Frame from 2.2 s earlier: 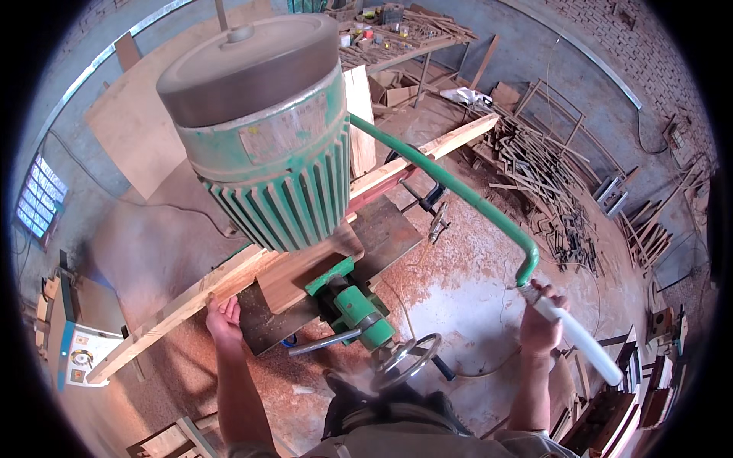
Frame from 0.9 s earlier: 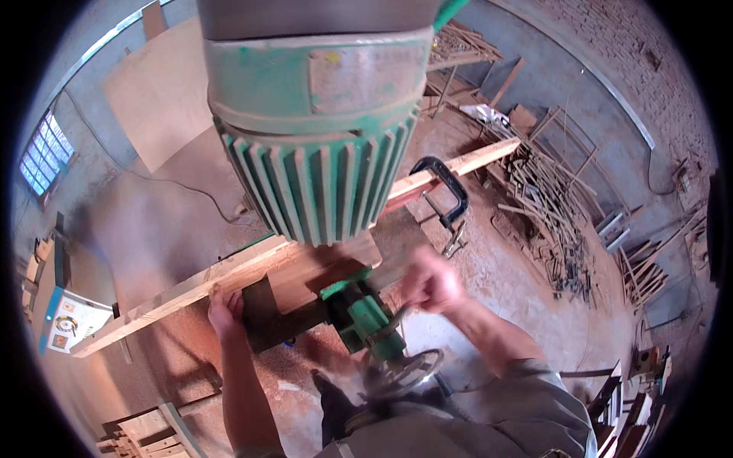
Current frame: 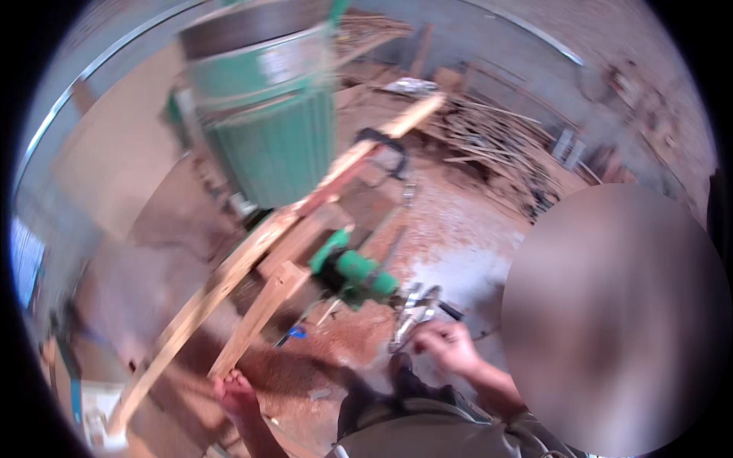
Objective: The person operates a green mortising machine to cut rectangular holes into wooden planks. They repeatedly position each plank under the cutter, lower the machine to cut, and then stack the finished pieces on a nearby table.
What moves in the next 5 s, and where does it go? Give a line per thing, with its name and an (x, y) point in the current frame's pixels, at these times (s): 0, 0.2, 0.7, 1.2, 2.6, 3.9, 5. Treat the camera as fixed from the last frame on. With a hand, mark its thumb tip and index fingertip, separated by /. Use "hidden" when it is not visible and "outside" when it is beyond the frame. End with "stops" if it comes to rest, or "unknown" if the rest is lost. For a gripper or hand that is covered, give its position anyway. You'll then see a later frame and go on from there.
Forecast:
short wooden plank: (259, 317) (367, 313) (529, 382) (585, 420) hidden hidden hidden
short wooden plank: hidden hidden hidden hidden outside outside (244, 272)
left hand: (214, 378)/(217, 374) (291, 369)/(294, 358) (459, 394)/(461, 380) (460, 376)/(456, 365) outside outside (197, 312)/(202, 307)
right hand: (420, 336)/(414, 340) (395, 366)/(394, 326) (542, 387)/(537, 383) (590, 418)/(585, 419) (466, 400)/(465, 401) (351, 454)/(334, 448) (451, 283)/(445, 286)

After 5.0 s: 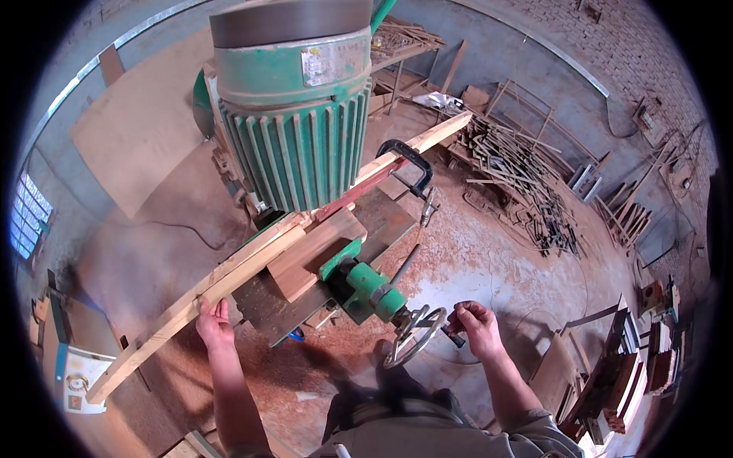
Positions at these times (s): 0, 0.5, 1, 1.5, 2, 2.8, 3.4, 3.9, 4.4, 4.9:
green feed lever with white grip: (384, 11) (384, 11) (384, 11) (384, 11) outside (496, 54) (500, 95) (481, 150) (491, 154) (370, 3)
metal vise clamp lever: (404, 266) (404, 266) (349, 296) (323, 324) (337, 324) stops
left hand: (199, 298)/(205, 293) (220, 292)/(221, 288) (226, 291)/(227, 286) (223, 293)/(222, 288) (223, 291)/(225, 288) (223, 292)/(223, 288) (222, 294)/(222, 290) (222, 293)/(222, 290) (222, 290)/(227, 288) (230, 295)/(233, 292)
right hand: (461, 309)/(454, 312) (453, 273)/(448, 275) (334, 295)/(323, 295) (309, 300)/(304, 290) unknown

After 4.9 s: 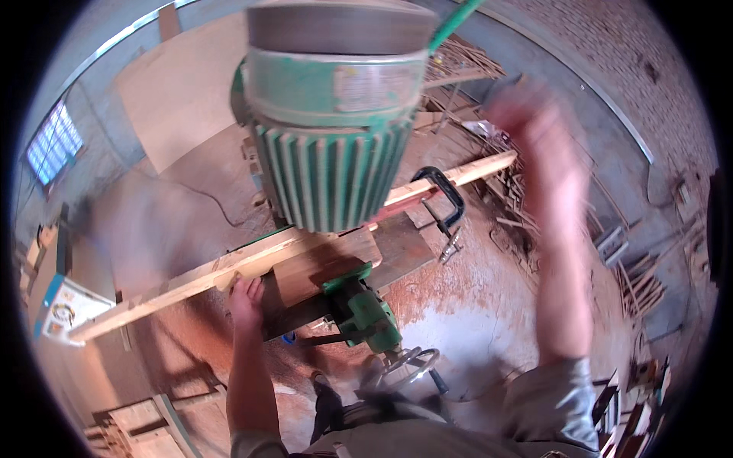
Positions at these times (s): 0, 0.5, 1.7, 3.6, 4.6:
short wooden plank: (277, 255) (286, 253) (261, 317) (280, 254) (281, 252)
metal vise clamp lever: (333, 339) (420, 306) (417, 309) (314, 340) (335, 340)
left hand: (239, 276)/(243, 273) (247, 269)/(254, 266) (189, 339)/(201, 333) (230, 275)/(235, 270) (226, 274)/(232, 274)
right hand: (531, 120)/(508, 107) (447, 258)/(439, 274) (294, 311)/(277, 294) (284, 338)/(295, 338) unknown

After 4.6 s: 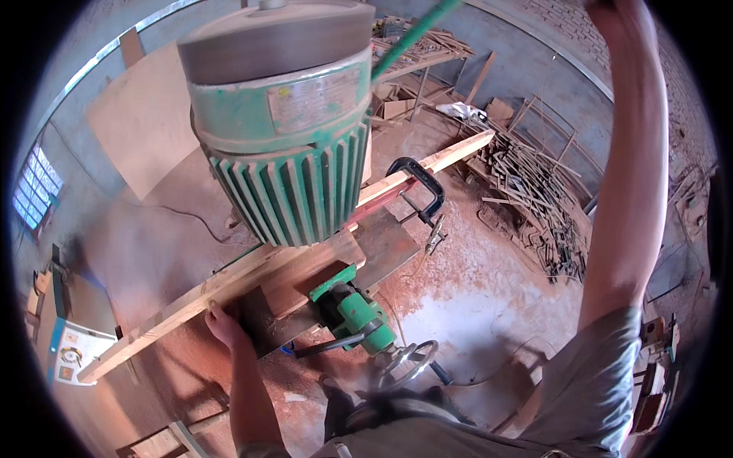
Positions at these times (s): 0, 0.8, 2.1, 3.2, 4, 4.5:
short wooden plank: (261, 269) (258, 271) (251, 275) (264, 269) (209, 300) (457, 396)
green feed lever with white grip: hidden (542, 104) (493, 213) (413, 18) stops
metal vise clamp lever: (328, 346) (328, 346) (328, 346) (348, 338) (405, 293) (405, 293)
left hand: (212, 300)/(218, 299) (213, 299)/(218, 298) (211, 299)/(216, 298) (215, 293)/(220, 296) (173, 342)/(180, 333) (369, 415)/(367, 390)

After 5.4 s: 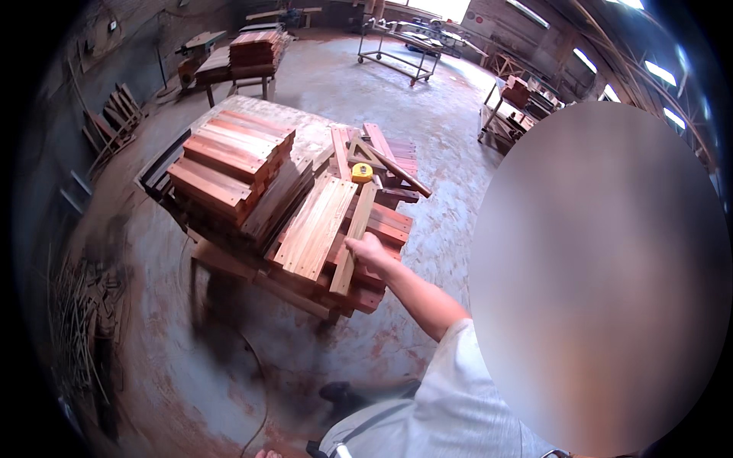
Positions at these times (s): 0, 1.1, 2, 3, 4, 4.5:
left hand: (276, 456)/(267, 450) outside outside unknown
right hand: (343, 239)/(345, 247) outside outside outside unknown

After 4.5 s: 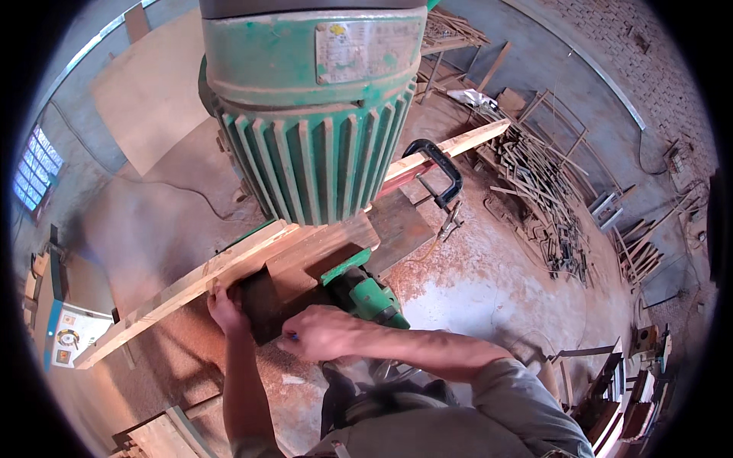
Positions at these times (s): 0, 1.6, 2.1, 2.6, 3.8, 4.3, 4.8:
green feed lever with white grip: hidden (566, 43) (580, 92) (569, 142) (537, 200) outside outside
metal vise clamp lever: (321, 334) (328, 332) (328, 332) (328, 332) (328, 332) (328, 332) (408, 294)

